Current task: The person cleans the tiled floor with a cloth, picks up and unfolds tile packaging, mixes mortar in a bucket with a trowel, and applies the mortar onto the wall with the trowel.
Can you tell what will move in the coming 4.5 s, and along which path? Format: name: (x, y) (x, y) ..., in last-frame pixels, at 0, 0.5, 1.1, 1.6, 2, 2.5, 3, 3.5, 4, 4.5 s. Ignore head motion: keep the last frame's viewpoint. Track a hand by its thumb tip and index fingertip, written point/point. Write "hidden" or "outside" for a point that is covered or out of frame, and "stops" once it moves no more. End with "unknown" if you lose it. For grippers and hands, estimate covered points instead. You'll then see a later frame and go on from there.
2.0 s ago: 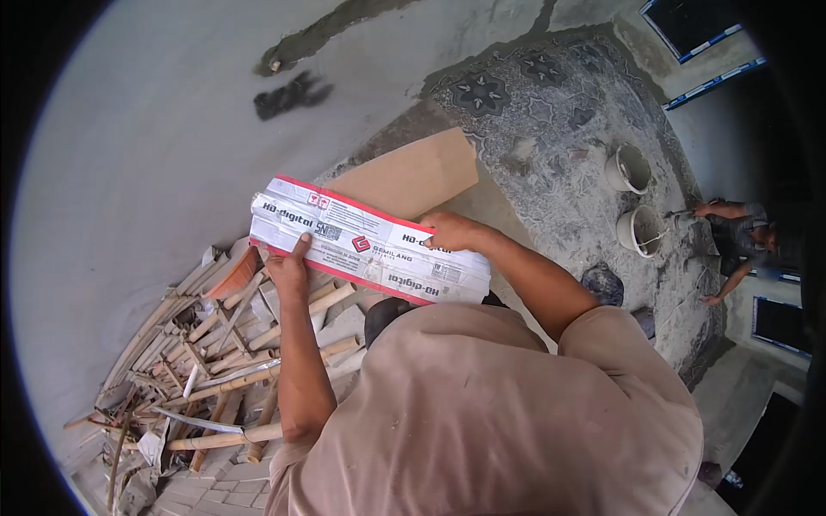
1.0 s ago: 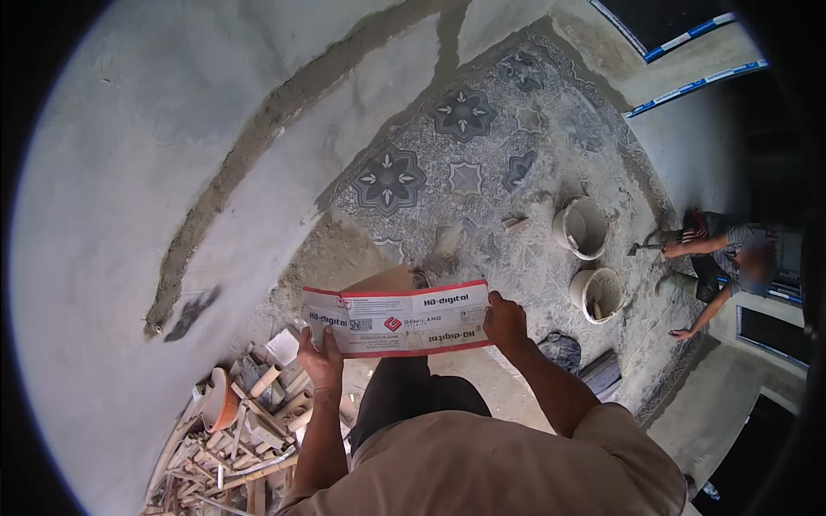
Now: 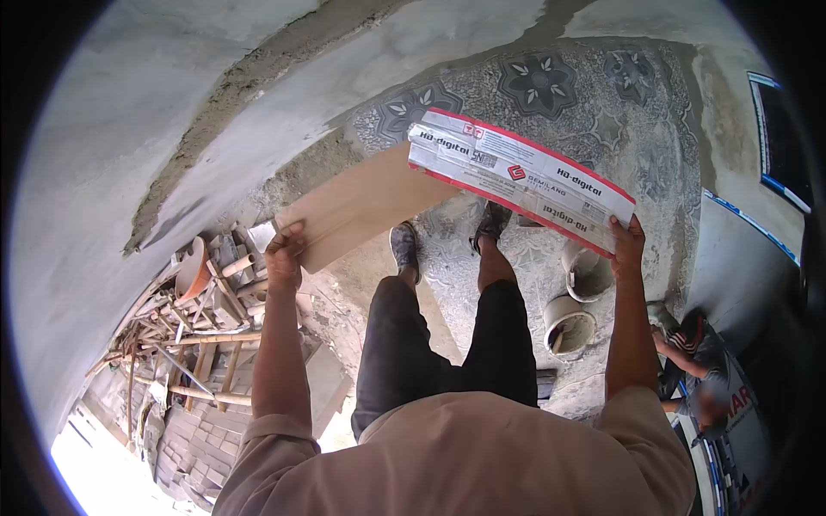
white and red printed tile packaging: (523, 177) (512, 116) (507, 85) (510, 85) (507, 97) (509, 105) (514, 110) (488, 84) (489, 85) (476, 89)
plain brown cardboard strip: (364, 204) (381, 132) (394, 121) (395, 120) (391, 122) (391, 122) (396, 121) (388, 119) (398, 121) (386, 127)
left hand: (303, 240)/(301, 222) (333, 158)/(330, 152) (386, 137)/(354, 133) (417, 137)/(407, 115) (458, 110)/(460, 108) (454, 114)/(462, 112) (418, 132)/(407, 112) (348, 141)/(330, 153) (359, 140)/(340, 147) (341, 146)/(328, 157)
right hand: (611, 216)/(615, 204) (575, 108)/(575, 101) (541, 91)/(561, 93) (512, 96)/(528, 97) (520, 110)/(519, 109) (527, 117)/(526, 113) (522, 119)/(524, 117) (491, 98)/(511, 102) (491, 95)/(513, 94) (473, 101)/(499, 100)

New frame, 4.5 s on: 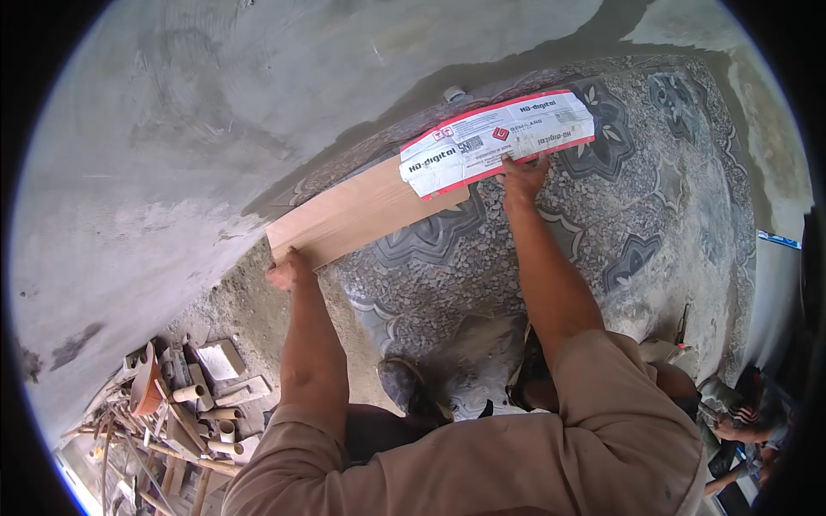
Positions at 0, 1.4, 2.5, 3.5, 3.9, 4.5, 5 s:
rounded metal trowel: hidden hidden (677, 507) (638, 485) (664, 494) (667, 508) (695, 508)
left hand: (291, 246)/(273, 265) (441, 227)/(430, 175) outside outside outside outside outside
right hand: (502, 156)/(540, 153) (544, 167)/(557, 157) outside (618, 466)/(612, 464) (627, 497)/(627, 494) (624, 510)/(618, 513) outside/(639, 515)

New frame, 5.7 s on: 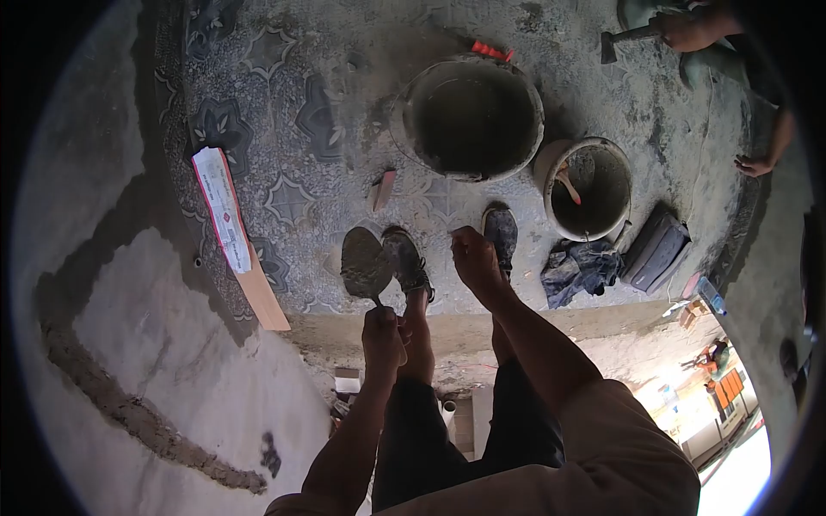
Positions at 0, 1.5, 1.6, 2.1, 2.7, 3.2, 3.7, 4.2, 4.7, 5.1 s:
rounded metal trowel: (368, 273) (591, 227) (611, 221) (622, 211) (624, 212) (605, 204) (602, 214) (630, 223) (596, 273) (593, 371)
yellow-bristled brush: (567, 183) (596, 198) (601, 215) (575, 221) (570, 212) (585, 222) (577, 182) stops
large grey mortar bucket: (472, 119) (472, 119) (472, 119) (472, 119) (472, 119) (472, 119) (472, 119) (472, 119) (472, 119) (463, 136)
left hand: (390, 310)/(394, 312) (542, 280)/(534, 267) (563, 265)/(555, 254) (578, 249)/(578, 230) (591, 244)/(584, 231) (570, 211)/(576, 220) (565, 222)/(577, 234) (569, 261)/(569, 254) (449, 161)/(439, 168) (438, 189)/(426, 188)
right hand: (458, 236)/(456, 231) (599, 223)/(600, 211) (611, 246)/(615, 230) (600, 257)/(604, 240) (598, 242)/(598, 229) (616, 258)/(618, 247) (614, 218)/(611, 210) (575, 255)/(561, 249) (563, 313)/(563, 313) (587, 388)/(597, 388)

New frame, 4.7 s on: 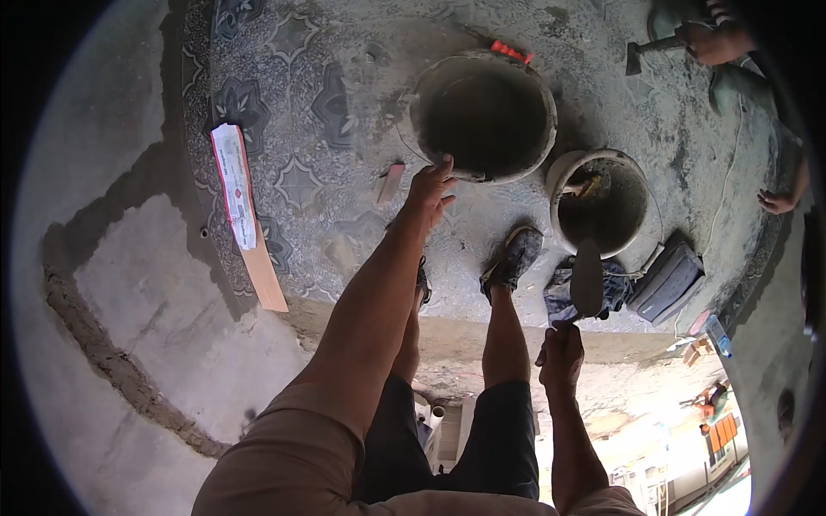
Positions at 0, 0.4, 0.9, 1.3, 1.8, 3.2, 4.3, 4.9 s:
rounded metal trowel: (585, 288) (605, 373) (394, 375) (205, 302) (253, 291) (299, 297) (287, 295) (181, 321)
large grey mortar bucket: (481, 117) (466, 132) (279, 290) (266, 310) (279, 285) (289, 295) (292, 291) (297, 298)
left hand: (451, 158)/(444, 165) (433, 183)/(422, 182) (291, 338)/(293, 329) (277, 343)/(282, 339) (292, 318)/(296, 316) (299, 326)/(301, 324) (309, 324)/(312, 317) (326, 321)/(339, 322)
right hand: (554, 330)/(553, 331) (568, 415)/(579, 416) (433, 466)/(437, 437) (207, 364)/(208, 332) (229, 259)/(230, 256) (289, 279)/(291, 279) (280, 275)/(277, 275) (182, 300)/(176, 301)

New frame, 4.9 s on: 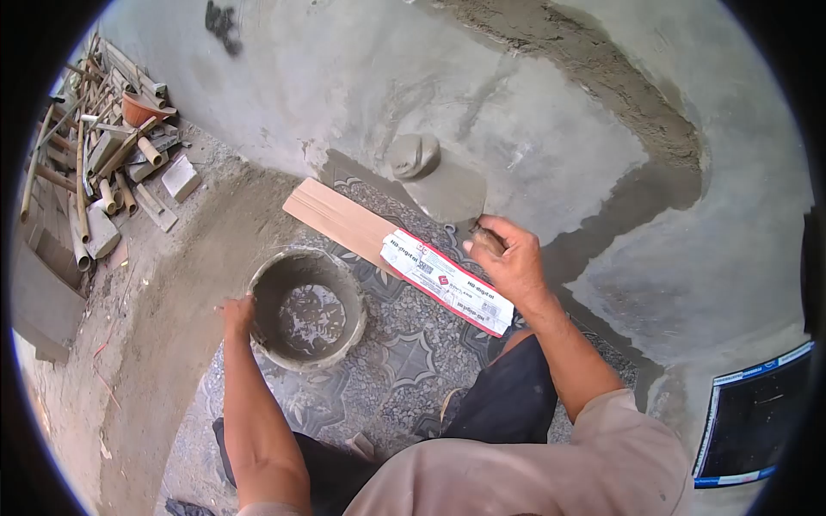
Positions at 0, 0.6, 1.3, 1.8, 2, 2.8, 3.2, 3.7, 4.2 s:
rounded metal trowel: (449, 192) (544, 48) (561, 44) (598, 69) (616, 80) (631, 23) (596, 19) (539, 123) (577, 24)
left hand: (250, 293)/(237, 299) (183, 218)/(178, 214) (188, 215)/(186, 208) (151, 238)/(151, 227) (131, 253)/(132, 242) (136, 250)/(138, 236) stops
right hand: (472, 245)/(477, 224) (564, 92)/(569, 95) (588, 77)/(598, 88) (624, 111)/(628, 119) (629, 124)/(634, 126) (631, 54)/(635, 62) (602, 50)/(606, 56) (565, 152)/(568, 152) (589, 48)/(594, 51)

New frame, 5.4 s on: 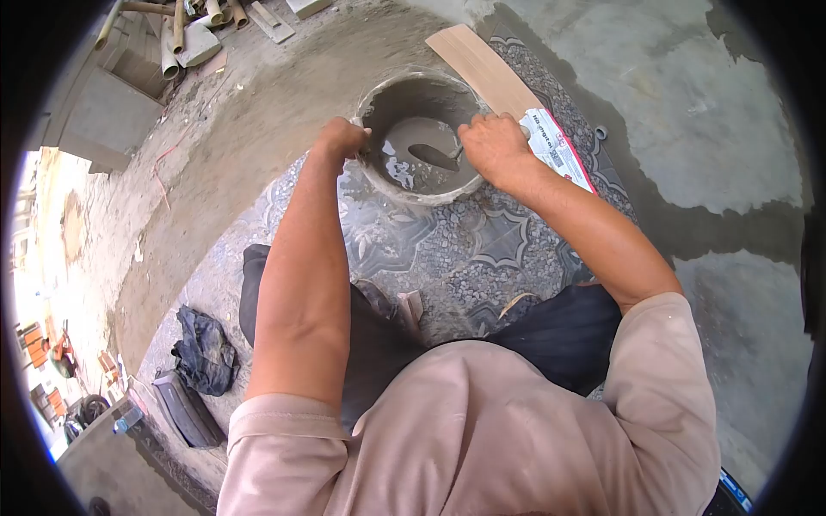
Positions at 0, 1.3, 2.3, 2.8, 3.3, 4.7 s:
rounded metal trowel: (438, 157) (464, 137) (463, 145) (463, 177) (467, 173) (468, 190)
large grey mortar bucket: (421, 137) (459, 146) (469, 153) stops
left hand: (371, 133)/(357, 141) (423, 126)/(414, 113) (433, 131)/(428, 113) stops
right hand: (480, 142)/(479, 137) (484, 158)/(485, 158) (476, 165)/(475, 165) (474, 192)/(479, 196) (473, 197)/(479, 201) (505, 185)/(498, 179)

